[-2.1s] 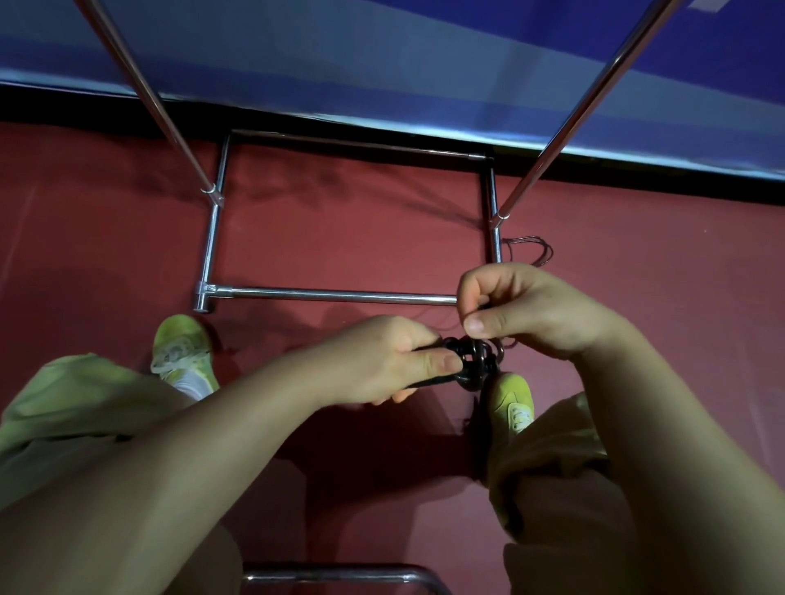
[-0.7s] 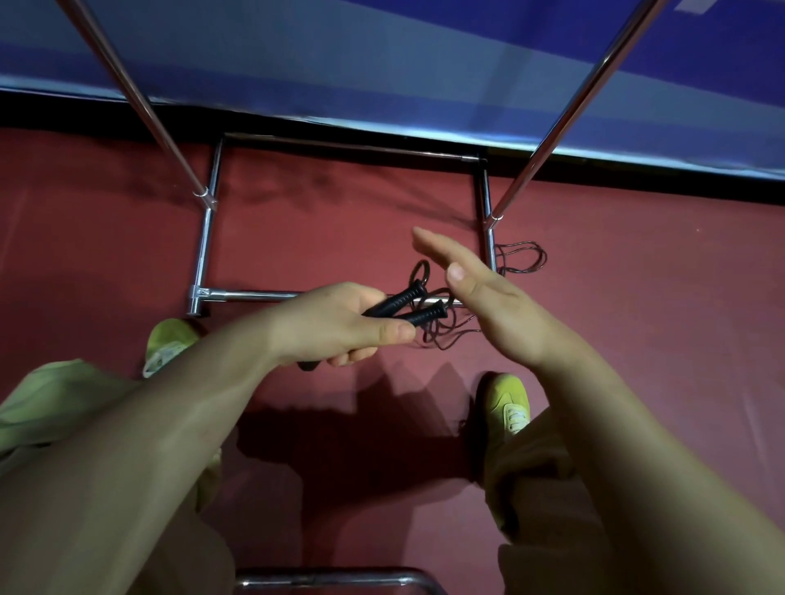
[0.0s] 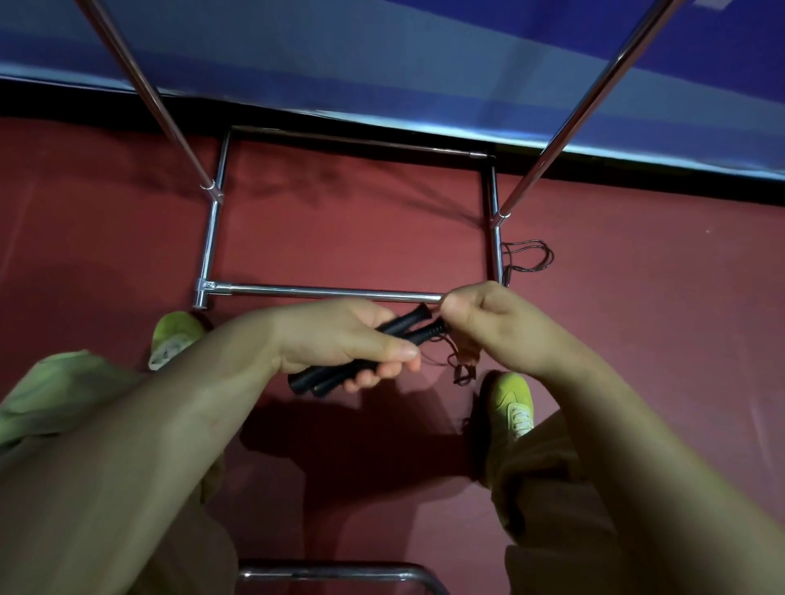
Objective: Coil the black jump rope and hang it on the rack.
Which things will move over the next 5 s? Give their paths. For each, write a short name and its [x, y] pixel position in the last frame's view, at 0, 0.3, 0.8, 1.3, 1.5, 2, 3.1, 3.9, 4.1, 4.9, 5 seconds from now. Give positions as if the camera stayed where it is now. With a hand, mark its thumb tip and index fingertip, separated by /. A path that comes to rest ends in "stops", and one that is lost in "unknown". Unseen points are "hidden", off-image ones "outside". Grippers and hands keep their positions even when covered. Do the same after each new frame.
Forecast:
black jump rope: [390, 334] [381, 280] [396, 366] [409, 322] [410, 311] [401, 297] [410, 319] [405, 297] [395, 285] [476, 373] [454, 330]
left hand: [414, 356]/[412, 370] [404, 281]/[432, 287] [406, 403]/[411, 393] [433, 347]/[449, 352] [437, 342]/[429, 332] [432, 311]/[431, 325] [431, 307]/[434, 325] [423, 295]/[405, 342] [407, 282]/[391, 327] [485, 386]/[444, 426] [470, 320]/[443, 381]
right hand: [432, 293]/[458, 339] [440, 275]/[428, 348] [416, 361]/[430, 378] [437, 278]/[428, 298] [446, 298]/[422, 284] [477, 250]/[442, 310] [440, 302]/[445, 344] [431, 277]/[438, 331] [439, 276]/[416, 344] [465, 338]/[466, 333] [479, 266]/[460, 298]

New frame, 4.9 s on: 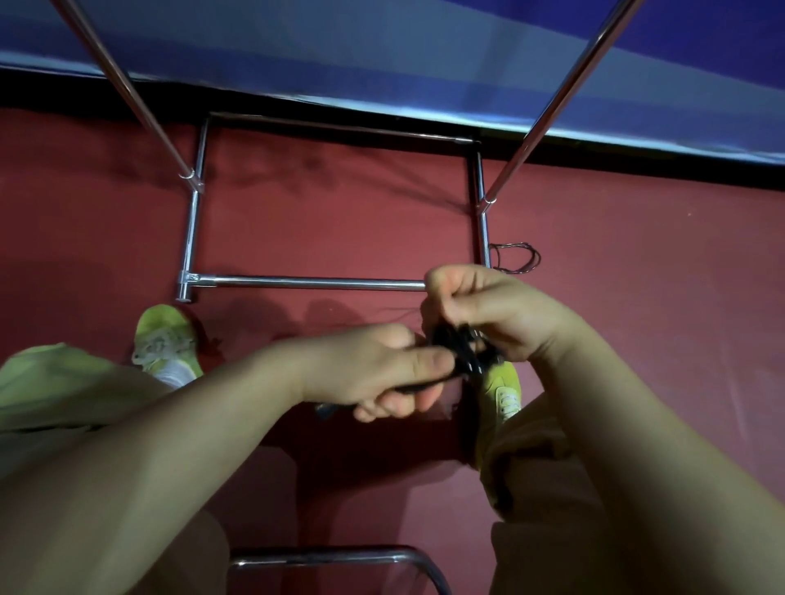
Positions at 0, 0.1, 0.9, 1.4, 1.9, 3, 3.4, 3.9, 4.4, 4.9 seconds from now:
black jump rope: [456, 353] [434, 311] [395, 284] [400, 289] [384, 284] [401, 278] [411, 275] [419, 289] [433, 292] [428, 285]
left hand: [465, 366]/[427, 407] [450, 301]/[425, 362] [396, 231]/[421, 317] [406, 266]/[401, 322] [393, 278]/[385, 318] [407, 256]/[402, 312] [416, 284]/[399, 315] [430, 326]/[408, 319] [415, 273]/[420, 345] [412, 282]/[392, 312]
right hand: [443, 317]/[447, 314] [457, 246]/[440, 279] [431, 250]/[425, 289] [422, 251]/[395, 314] [401, 321]/[436, 351] [419, 253]/[413, 297] [422, 268]/[421, 324] [428, 266]/[436, 313] [450, 276]/[454, 312] [436, 267]/[417, 321]

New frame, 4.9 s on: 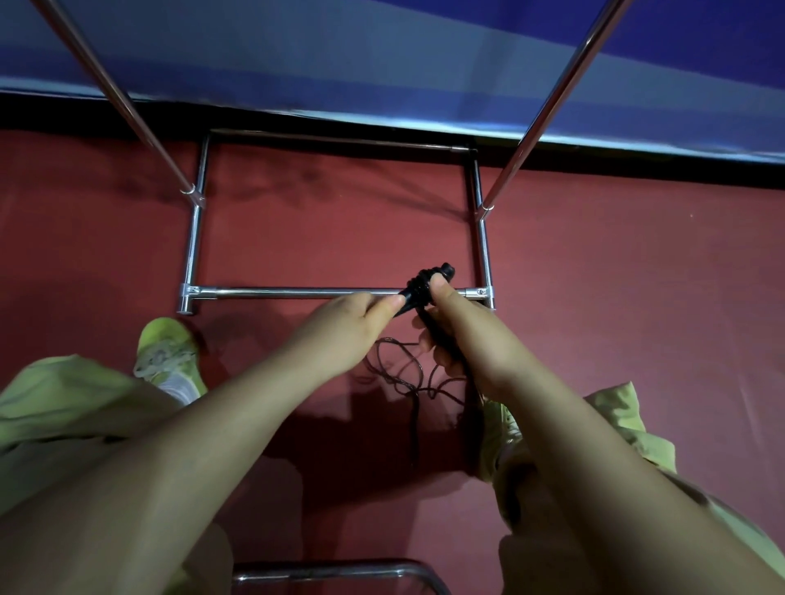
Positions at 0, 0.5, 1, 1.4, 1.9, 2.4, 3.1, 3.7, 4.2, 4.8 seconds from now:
black jump rope: [420, 292] [437, 295] [426, 292] [422, 293] [427, 306] [437, 314] [425, 299] [434, 316] [467, 296] [439, 306]
left hand: [404, 290]/[385, 320] [417, 304]/[410, 322] [401, 281]/[423, 352] [398, 285]/[406, 341] [419, 311]/[380, 339] [435, 307]/[430, 371] [402, 287]/[407, 355] [414, 312]/[386, 337] [424, 294]/[426, 330] [413, 294]/[438, 354]
right hand: [426, 274]/[410, 329] [454, 284]/[440, 307] [449, 284]/[421, 282] [439, 287]/[424, 277] [427, 285]/[411, 312] [445, 293]/[439, 293] [442, 295]/[435, 305] [435, 282]/[420, 331] [475, 282]/[481, 299] [450, 295]/[426, 308]

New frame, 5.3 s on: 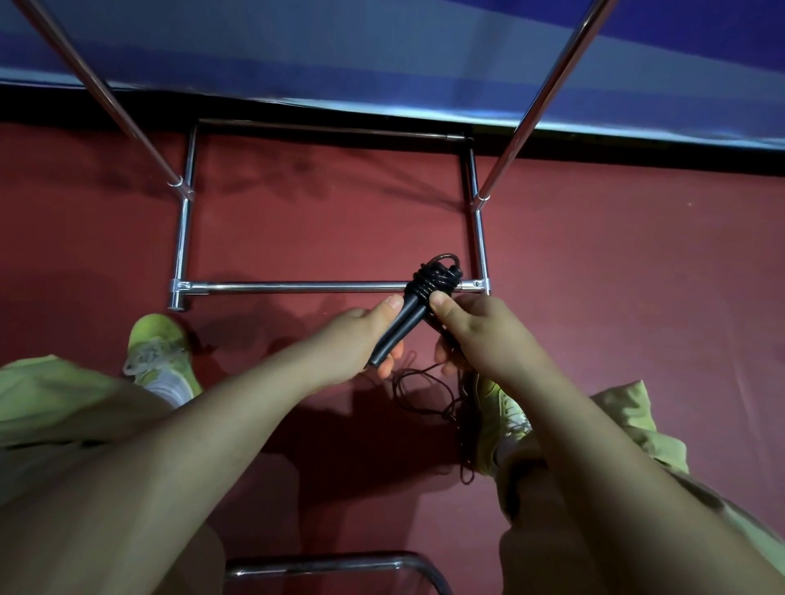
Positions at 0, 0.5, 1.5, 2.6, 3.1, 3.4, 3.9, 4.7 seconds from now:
black jump rope: [422, 297] [413, 287] [429, 292] [428, 296] [437, 293] [421, 300] [442, 303] [433, 293]
left hand: [399, 291]/[403, 353] [390, 285]/[379, 330] [395, 279]/[419, 365] [408, 325]/[374, 329] [396, 284]/[433, 364] [395, 292]/[409, 354] [410, 307]/[381, 339] [409, 306]/[410, 361]
right hand: [430, 292]/[427, 326] [433, 276]/[414, 331] [430, 281]/[439, 317] [411, 293]/[417, 342] [441, 293]/[456, 321] [425, 288]/[430, 332] [422, 283]/[413, 346] [437, 278]/[443, 331]

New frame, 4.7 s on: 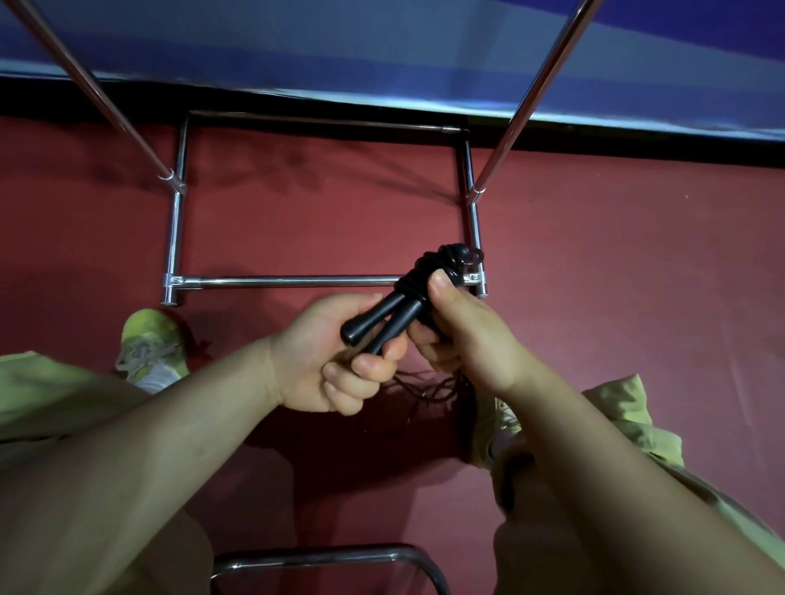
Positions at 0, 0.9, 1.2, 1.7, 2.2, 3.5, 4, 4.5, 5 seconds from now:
black jump rope: [422, 285] [410, 295] [418, 302] [422, 288] [412, 287] [438, 284] [415, 291] [429, 305] [437, 285]
left hand: [398, 298]/[398, 354] [384, 300]/[361, 329] [409, 338]/[375, 341] [399, 287]/[426, 349] [383, 287]/[398, 338] [393, 285]/[442, 355] [375, 282]/[394, 340] [391, 306]/[379, 343] [387, 285]/[455, 361]
right hand: [426, 270]/[433, 324] [414, 278]/[392, 348] [406, 289]/[413, 330] [426, 261]/[426, 325] [417, 282]/[400, 346] [442, 282]/[422, 300] [417, 291]/[404, 336] [404, 288]/[402, 353] [437, 295]/[403, 315]

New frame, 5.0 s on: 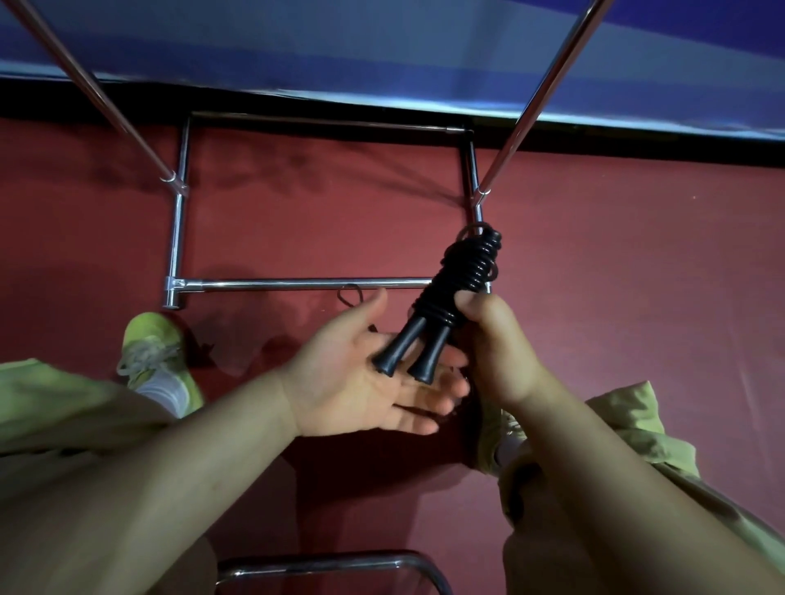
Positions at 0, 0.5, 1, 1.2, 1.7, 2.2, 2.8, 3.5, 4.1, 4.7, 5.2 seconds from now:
black jump rope: [446, 292] [432, 299] [423, 306] [422, 308] [447, 313] [445, 310] [419, 289] [434, 317] [426, 320] [413, 328] [403, 327]
left hand: [396, 293]/[466, 371] [390, 286]/[447, 360] [412, 321]/[430, 365] [408, 324]/[417, 362] [429, 331]/[418, 364] [423, 309]/[433, 363] [399, 297]/[391, 336] [414, 330]/[389, 353] [407, 357]/[390, 356] [414, 358]/[393, 341] [407, 354]/[392, 332]
right hand: [447, 303]/[411, 323] [434, 290]/[433, 357] [425, 301]/[441, 360] [427, 310]/[424, 360] [435, 289]/[437, 335] [444, 296]/[439, 338] [423, 292]/[441, 351] [429, 295]/[424, 354] [422, 298]/[419, 332] [425, 322]/[437, 345] [400, 319]/[401, 351]

